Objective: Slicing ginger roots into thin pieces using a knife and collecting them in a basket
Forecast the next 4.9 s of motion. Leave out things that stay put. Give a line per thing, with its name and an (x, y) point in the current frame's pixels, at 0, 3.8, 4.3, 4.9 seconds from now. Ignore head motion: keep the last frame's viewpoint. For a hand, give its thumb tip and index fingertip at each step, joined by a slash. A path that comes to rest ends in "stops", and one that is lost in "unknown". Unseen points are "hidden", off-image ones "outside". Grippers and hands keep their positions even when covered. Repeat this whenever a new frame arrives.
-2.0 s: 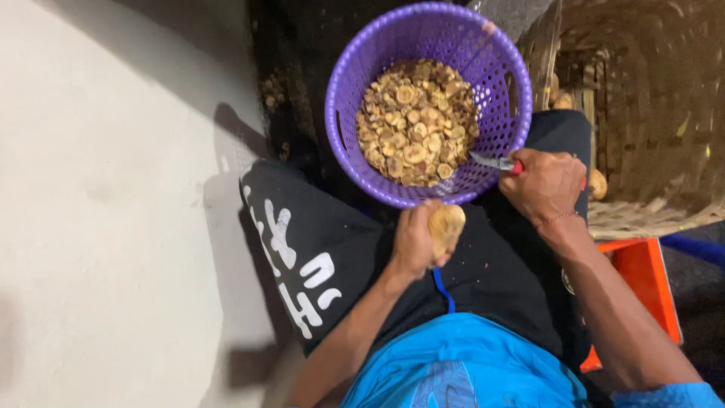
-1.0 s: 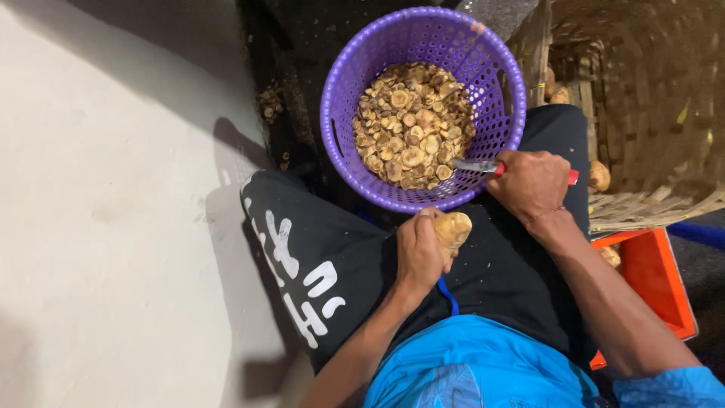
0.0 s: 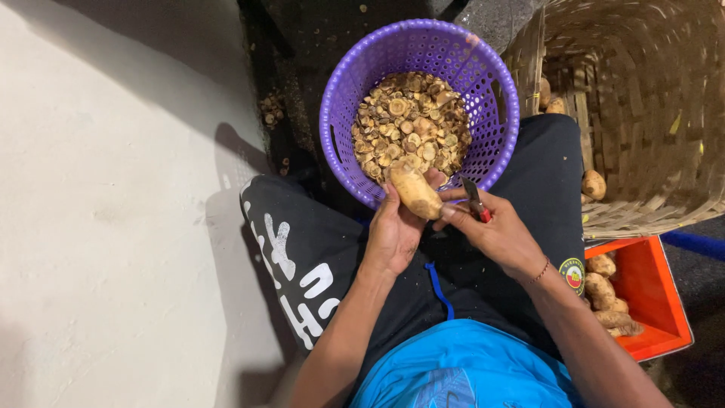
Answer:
red-handled knife: (479, 207) (505, 129) (562, 144) (607, 121)
long tapered ginger root: hidden hidden (533, 133) (543, 103)
right hand: (436, 210)/(432, 194) (494, 131)/(495, 127) (545, 131)/(542, 128) (567, 122)/(580, 115)

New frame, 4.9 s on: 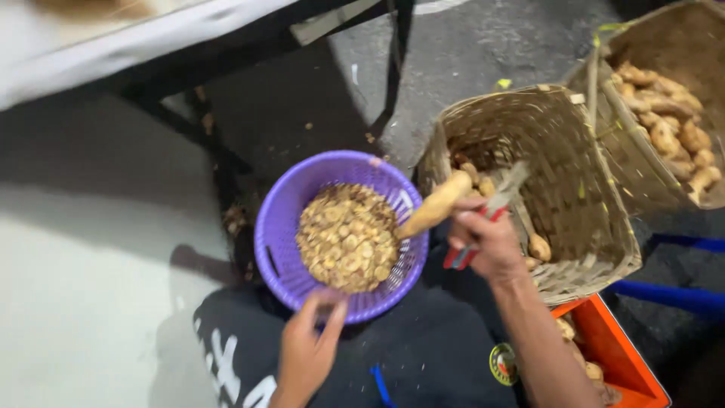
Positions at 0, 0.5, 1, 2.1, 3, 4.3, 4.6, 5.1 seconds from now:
red-handled knife: (487, 214) (399, 269) (414, 269) (450, 266) (445, 268) (394, 279) (396, 282) (403, 280)
long tapered ginger root: (436, 205) (336, 270) (339, 283) (344, 290) (348, 289) (355, 295) (353, 299) (358, 303)
left hand: (341, 308)/(342, 300) (324, 262)/(342, 254) (315, 261)/(349, 267) (342, 285)/(351, 260) (372, 291)/(367, 289) (384, 289)/(372, 310) (389, 289)/(373, 308) (392, 303)/(365, 316)
right hand: (458, 218)/(466, 211) (368, 269)/(356, 253) (396, 252)/(384, 250) (443, 237)/(438, 257) (418, 248)/(435, 281) (379, 272)/(394, 281) (380, 268)/(394, 286) (383, 267)/(398, 283)

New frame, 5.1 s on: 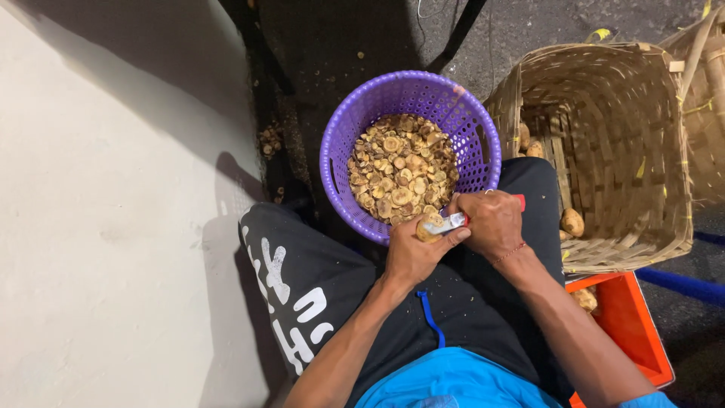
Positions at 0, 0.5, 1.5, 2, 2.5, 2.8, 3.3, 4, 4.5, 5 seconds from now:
red-handled knife: (470, 216) (474, 220) (473, 216) (494, 211) (463, 226) (464, 225) (476, 218) (494, 212) (491, 209) (478, 206)
long tapered ginger root: (429, 228) (426, 227) (431, 232) (428, 231) (426, 228) (428, 228) (434, 235) (408, 213) (433, 205) (421, 237)
left hand: (467, 232)/(434, 242) (465, 237)/(433, 234) (468, 242)/(438, 239) (461, 243)/(428, 240) (465, 244)/(441, 236) (466, 243)/(439, 238) (470, 252)/(435, 244) (420, 208)/(411, 192) (440, 215)/(416, 197) (438, 242)/(441, 232)
right hand: (451, 200)/(463, 218) (453, 222)/(462, 218) (455, 214)/(467, 216) (480, 211)/(488, 214) (441, 222)/(458, 226) (442, 218)/(457, 224) (456, 216)/(466, 219) (480, 217)/(485, 226) (445, 204)/(452, 185) (447, 204)/(446, 206)

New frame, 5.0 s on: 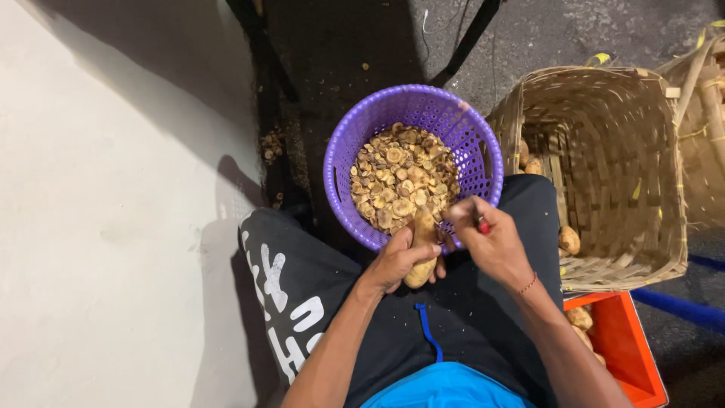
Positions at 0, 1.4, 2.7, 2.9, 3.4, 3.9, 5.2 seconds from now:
red-handled knife: (480, 221) (467, 235) (495, 229) (481, 248) (473, 248) (497, 239) (610, 288)
long tapered ginger root: (423, 249) (423, 270) (431, 279) (427, 272) (426, 274) (430, 269) (622, 236)
left hand: (439, 255)/(442, 245) (453, 264)/(439, 284) (458, 275)/(446, 290) (457, 270)/(440, 287) (455, 273)/(440, 289) (454, 263)/(444, 276) (288, 244)/(293, 271)
right hand: (450, 218)/(449, 219) (446, 231)/(457, 237) (485, 229)/(489, 229) (466, 241)/(471, 248) (454, 238)/(466, 250) (490, 238)/(494, 241) (630, 249)/(614, 243)

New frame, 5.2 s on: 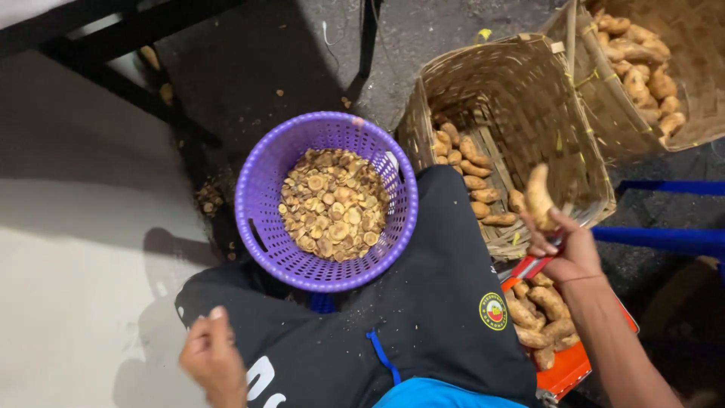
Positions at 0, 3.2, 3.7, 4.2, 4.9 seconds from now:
red-handled knife: (544, 252) (440, 148) (482, 157) (467, 170) (372, 253)
plump round ginger root: hidden hidden (462, 154) (431, 136) (327, 222)
right hand: (549, 211)/(536, 208) (436, 153)/(443, 147) (465, 157)/(471, 161) (453, 154)/(457, 161) (343, 235)/(350, 245)

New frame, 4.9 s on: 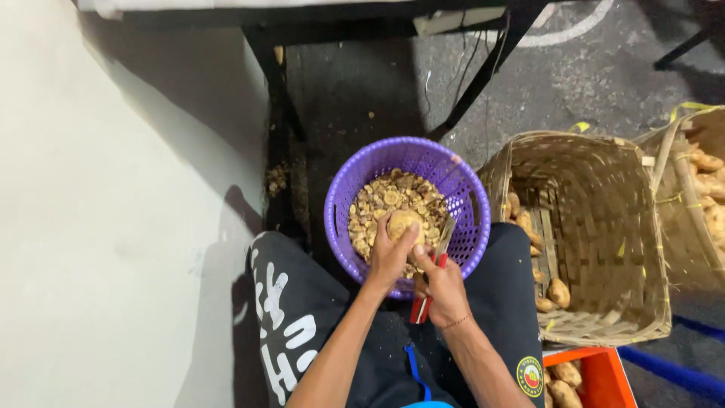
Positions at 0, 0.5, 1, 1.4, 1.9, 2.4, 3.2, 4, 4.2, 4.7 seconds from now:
red-handled knife: (435, 270) (434, 263) (435, 270) (451, 262) (462, 262) (462, 262) (462, 264) (461, 261) (447, 258) (450, 252)
plump round ginger root: (404, 229) (412, 222) (394, 228) (405, 233) (403, 231) (409, 234) (407, 234) (409, 235) (418, 231) (419, 235)
left hand: (421, 226)/(399, 211) (422, 235)/(399, 200) (401, 219)/(386, 200) (393, 215)/(405, 202) (424, 247)/(402, 212) (411, 228)/(406, 215) (410, 233)/(406, 218) (398, 221)/(401, 210) (423, 235)/(412, 215) (421, 237)/(404, 219)
right hand: (415, 245)/(417, 256) (425, 233)/(422, 251) (415, 251)/(411, 263) (431, 242)/(424, 251) (444, 241)/(436, 247) (447, 239)/(437, 245) (445, 240)/(436, 246) (442, 240)/(434, 245) (426, 243)/(430, 242) (433, 230)/(428, 229)

